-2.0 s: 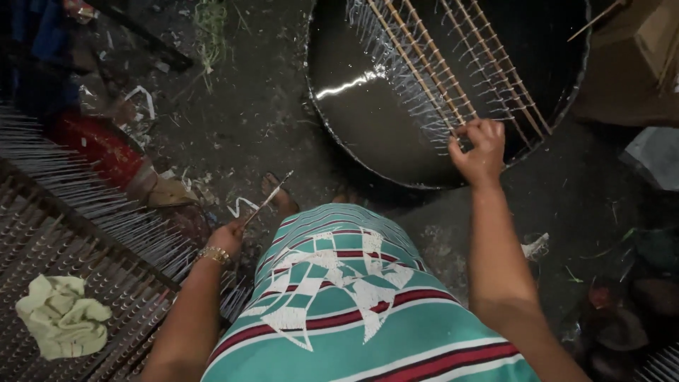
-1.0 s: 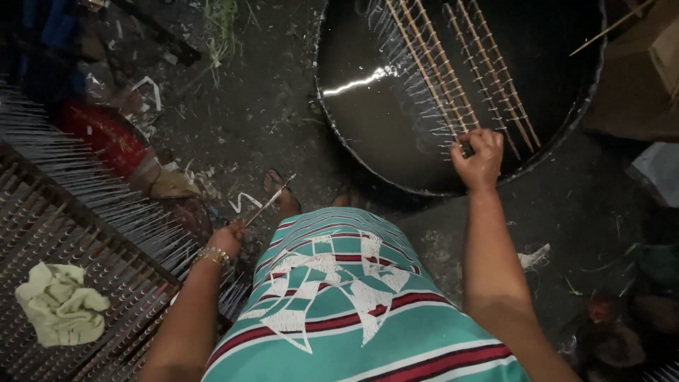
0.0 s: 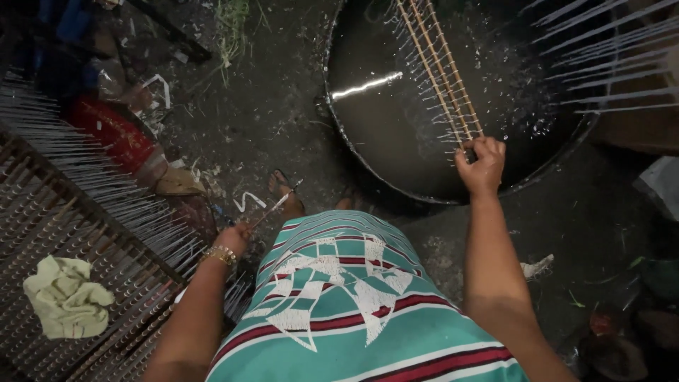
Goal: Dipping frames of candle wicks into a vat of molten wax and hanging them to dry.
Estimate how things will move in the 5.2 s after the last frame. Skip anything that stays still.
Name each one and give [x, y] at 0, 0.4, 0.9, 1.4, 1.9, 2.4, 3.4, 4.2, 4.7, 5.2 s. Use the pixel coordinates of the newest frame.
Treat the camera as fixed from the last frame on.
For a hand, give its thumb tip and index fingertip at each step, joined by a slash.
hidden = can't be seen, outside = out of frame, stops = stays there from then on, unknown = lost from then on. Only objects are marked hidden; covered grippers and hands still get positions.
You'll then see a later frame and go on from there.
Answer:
bunch of wooden rods with hanging wicks: [438, 66] [440, 66] [441, 68] [440, 65] [448, 67] [446, 72] outside outside hidden hidden
wax-coated stick: [265, 214] [266, 216] [266, 215] [265, 214] [262, 214] [253, 172] [424, 138] [392, 140] [422, 146] [362, 151]
left hand: [250, 231]/[249, 233] [249, 231]/[252, 229] [249, 231]/[253, 228] [248, 228]/[250, 228] [245, 232]/[248, 229] [239, 199]/[246, 191] [389, 154]/[409, 132] [367, 151]/[379, 144] [393, 160]/[412, 140] [338, 157]/[356, 154]
right hand: [458, 151]/[465, 147] [457, 151]/[465, 146] [458, 152]/[465, 147] [459, 151]/[466, 146] [462, 148]/[469, 143] [455, 143]/[463, 138] [634, 127]/[647, 112] outside unknown

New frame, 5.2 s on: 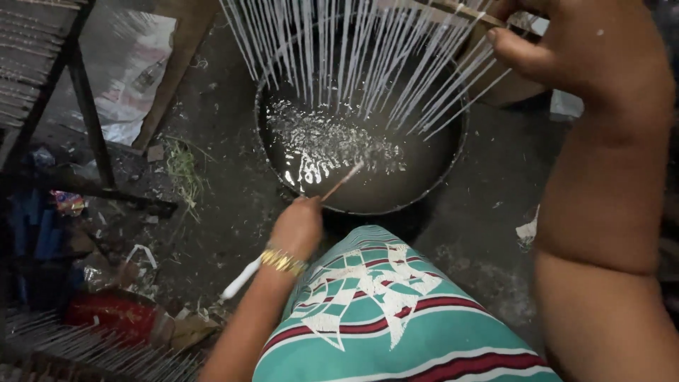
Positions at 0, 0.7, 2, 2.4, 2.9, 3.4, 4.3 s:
bunch of wooden rods with hanging wicks: hidden [368, 12] [319, 28] [327, 26] [343, 23] [372, 17] [398, 17]
wax-coated stick: [324, 197] [339, 147] [428, 23] [439, 19] [474, 10] [470, 7] [365, 158]
left hand: [309, 211]/[321, 203] [330, 168]/[332, 150] [409, 46]/[400, 45] [415, 28]/[412, 37] [432, 17]/[447, 19] [451, 58]/[462, 10] [351, 178]/[356, 157]

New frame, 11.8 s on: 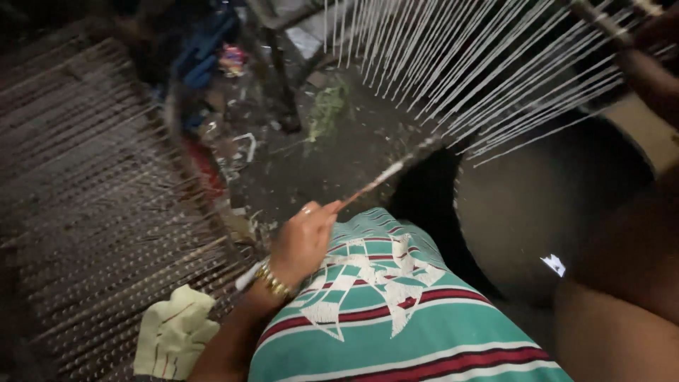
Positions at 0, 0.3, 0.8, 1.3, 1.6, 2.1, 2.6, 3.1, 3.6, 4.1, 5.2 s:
bunch of wooden rods with hanging wicks: [499, 32] outside outside outside outside outside outside outside outside stops
wax-coated stick: [355, 196] [257, 162] [152, 68] outside outside outside outside outside outside outside outside
left hand: [329, 218]/[339, 202] [247, 189]/[252, 171] [151, 86]/[152, 76] outside outside outside outside outside outside outside outside
right hand: [626, 52]/[636, 40] outside outside outside outside outside outside [263, 1]/[267, 0] outside outside outside

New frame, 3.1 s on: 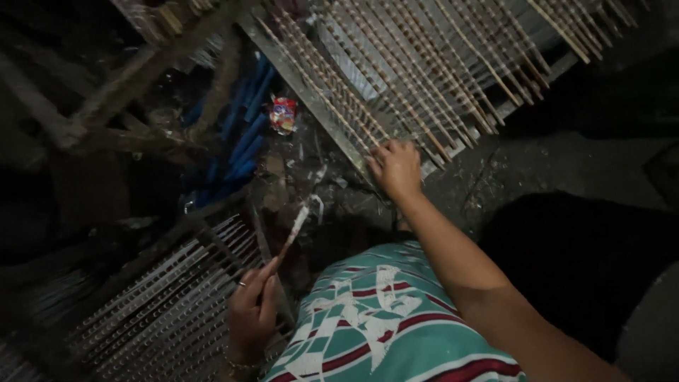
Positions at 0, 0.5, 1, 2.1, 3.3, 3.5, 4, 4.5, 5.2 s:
bunch of wooden rods with hanging wicks: [324, 85] [331, 105] stops
wax-coated stick: [283, 251] [293, 247] [292, 248] [288, 250] [285, 241] [293, 239] [293, 244] [299, 244] [304, 240]
bunch of wooden rods with hanging wicks: [371, 74] [390, 74] [385, 79] [365, 62] [363, 77] [353, 91] stops
left hand: [273, 280]/[276, 259] [281, 275]/[285, 254] [280, 277]/[283, 256] [278, 280]/[279, 257] [275, 271]/[276, 248] [282, 268]/[284, 248] [279, 275]/[283, 252] [284, 277]/[284, 254] [291, 269]/[293, 247]
right hand: [369, 159]/[372, 153] [429, 139]/[423, 129] [426, 147]/[419, 139] [404, 130]/[408, 126] [406, 135]/[409, 132] [444, 115]/[439, 106] [421, 115]/[431, 108] [427, 115]/[432, 113] [422, 118]/[427, 115]

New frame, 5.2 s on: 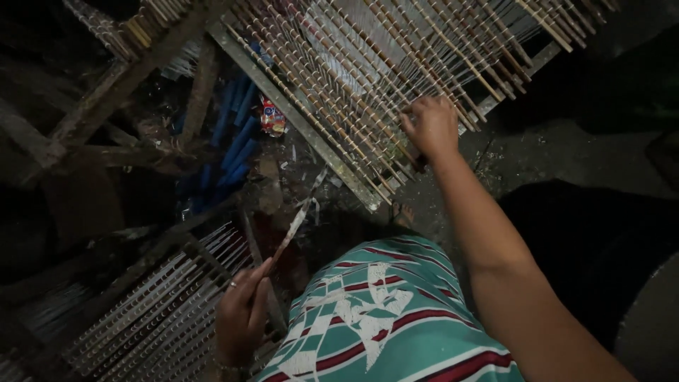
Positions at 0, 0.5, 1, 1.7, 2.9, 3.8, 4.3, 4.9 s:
wax-coated stick: [279, 251] [418, 160] [502, 218] [505, 214] [246, 179] [179, 188] [189, 189] [216, 174]
left hand: [266, 282]/[269, 259] [402, 147]/[410, 127] [309, 140]/[282, 135] [459, 148]/[455, 126] [277, 187]/[290, 170] [224, 199]/[242, 184] [228, 199]/[245, 184] [241, 182]/[257, 168]
right hand: [401, 118]/[406, 114] [445, 195]/[439, 183] [521, 242]/[513, 225] [526, 231]/[515, 220] [446, 102]/[443, 95] [436, 100]/[444, 92] [433, 99]/[439, 93] [443, 97]/[447, 91]

